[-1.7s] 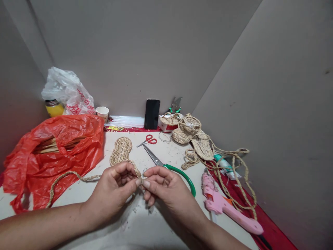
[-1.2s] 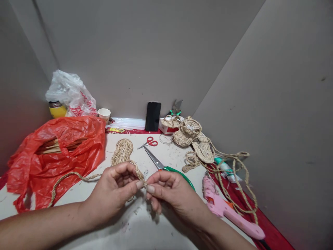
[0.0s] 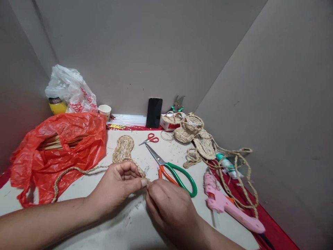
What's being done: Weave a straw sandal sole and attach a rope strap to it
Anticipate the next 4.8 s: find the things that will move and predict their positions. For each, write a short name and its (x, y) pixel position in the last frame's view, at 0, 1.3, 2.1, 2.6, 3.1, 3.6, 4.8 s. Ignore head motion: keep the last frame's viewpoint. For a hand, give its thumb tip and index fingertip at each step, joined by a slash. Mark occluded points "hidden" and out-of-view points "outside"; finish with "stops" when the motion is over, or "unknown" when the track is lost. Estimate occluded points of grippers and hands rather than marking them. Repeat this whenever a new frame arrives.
long braided straw rope: (85, 172) (75, 177) hidden hidden (71, 183) (71, 188) (57, 195)
left hand: (149, 181)/(141, 180) (140, 169)/(136, 178) unknown
right hand: (150, 191)/(150, 204) (153, 180)/(149, 183) unknown

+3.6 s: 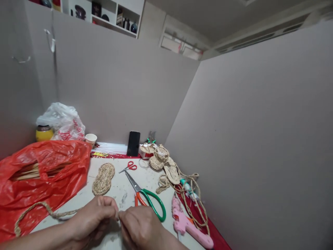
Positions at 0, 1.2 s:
long braided straw rope: (54, 215) (42, 220)
left hand: (114, 216)/(114, 215) (115, 209)/(110, 208)
right hand: (125, 221)/(124, 231) (136, 210)/(134, 214)

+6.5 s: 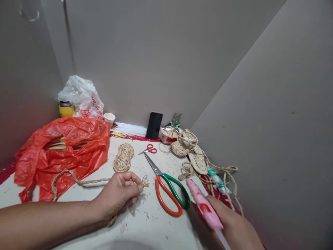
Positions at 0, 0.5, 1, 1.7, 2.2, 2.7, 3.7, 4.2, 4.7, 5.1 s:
left hand: (145, 187)/(140, 187) (149, 201)/(146, 202) (150, 210)/(145, 212) (144, 213)/(144, 213) (146, 205)/(143, 204) (144, 209)/(143, 208) (144, 204)/(140, 201) (143, 207)/(139, 205) (142, 208)/(142, 203) (147, 204)/(145, 211)

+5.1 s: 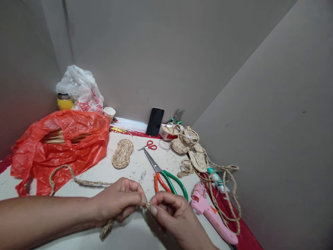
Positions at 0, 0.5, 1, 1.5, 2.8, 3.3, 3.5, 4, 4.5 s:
long braided straw rope: (81, 182) (123, 208) (147, 228) (146, 204) hidden hidden hidden (171, 246) outside
woven straw sole: (122, 153) (122, 153) (122, 153) (122, 153) hidden (143, 165) (152, 177) (138, 160) (146, 166)
left hand: (146, 200)/(144, 206) (134, 152)/(132, 162) (177, 227)/(157, 152) (102, 162)/(96, 132) unknown
right hand: (146, 207)/(152, 213) (174, 203)/(177, 210) (197, 183)/(195, 190) (192, 152)/(189, 156) unknown

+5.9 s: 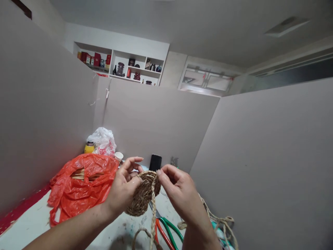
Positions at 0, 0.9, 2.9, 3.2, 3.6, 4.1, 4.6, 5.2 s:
long braided straw rope: (154, 217) outside hidden outside outside outside (266, 234) (271, 229)
woven straw sole: (144, 192) (130, 204) (132, 205) stops
straw sandal with pearl strap: (182, 186) (182, 186) (182, 186) (182, 186) (182, 186) (187, 176) (188, 190) (192, 198)
left hand: (143, 179)/(142, 161) (136, 179)/(135, 180) (174, 188)/(172, 184) (176, 185)/(175, 181) (181, 191)/(179, 188) (185, 189)/(184, 188) (181, 213)/(178, 214) (184, 221)/(183, 226)
right hand: (158, 170)/(162, 184) outside/(314, 241) unknown

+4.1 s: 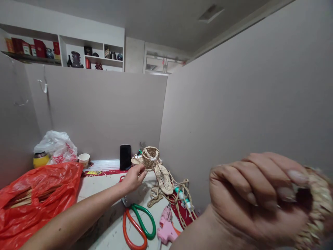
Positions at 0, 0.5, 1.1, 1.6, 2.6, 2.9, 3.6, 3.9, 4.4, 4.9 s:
long braided straw rope: (317, 212) (186, 196) (186, 191) (183, 194) (168, 199) (157, 201) (166, 198) (154, 199) (131, 199) (175, 188)
straw sandal with pearl strap: (150, 160) (140, 175) (133, 185) (129, 191) (125, 184) (133, 192) (135, 206) (125, 207) (111, 212) (106, 196)
left hand: (148, 173)/(148, 172) (131, 202)/(130, 204) (122, 215)/(122, 221) (115, 220)/(115, 220) (108, 207)/(115, 208) (118, 226)/(122, 218) (101, 211)/(118, 196) (99, 203)/(117, 194) (100, 194)/(91, 238) (90, 182)/(88, 211)
right hand: (318, 182)/(302, 187) (184, 139)/(181, 146) (183, 140)/(182, 150) (182, 140)/(181, 153) (168, 137)/(165, 144) (156, 136)/(153, 141) (154, 138)/(155, 146) (142, 139)/(143, 148) (120, 141)/(122, 151) (172, 141)/(173, 148)

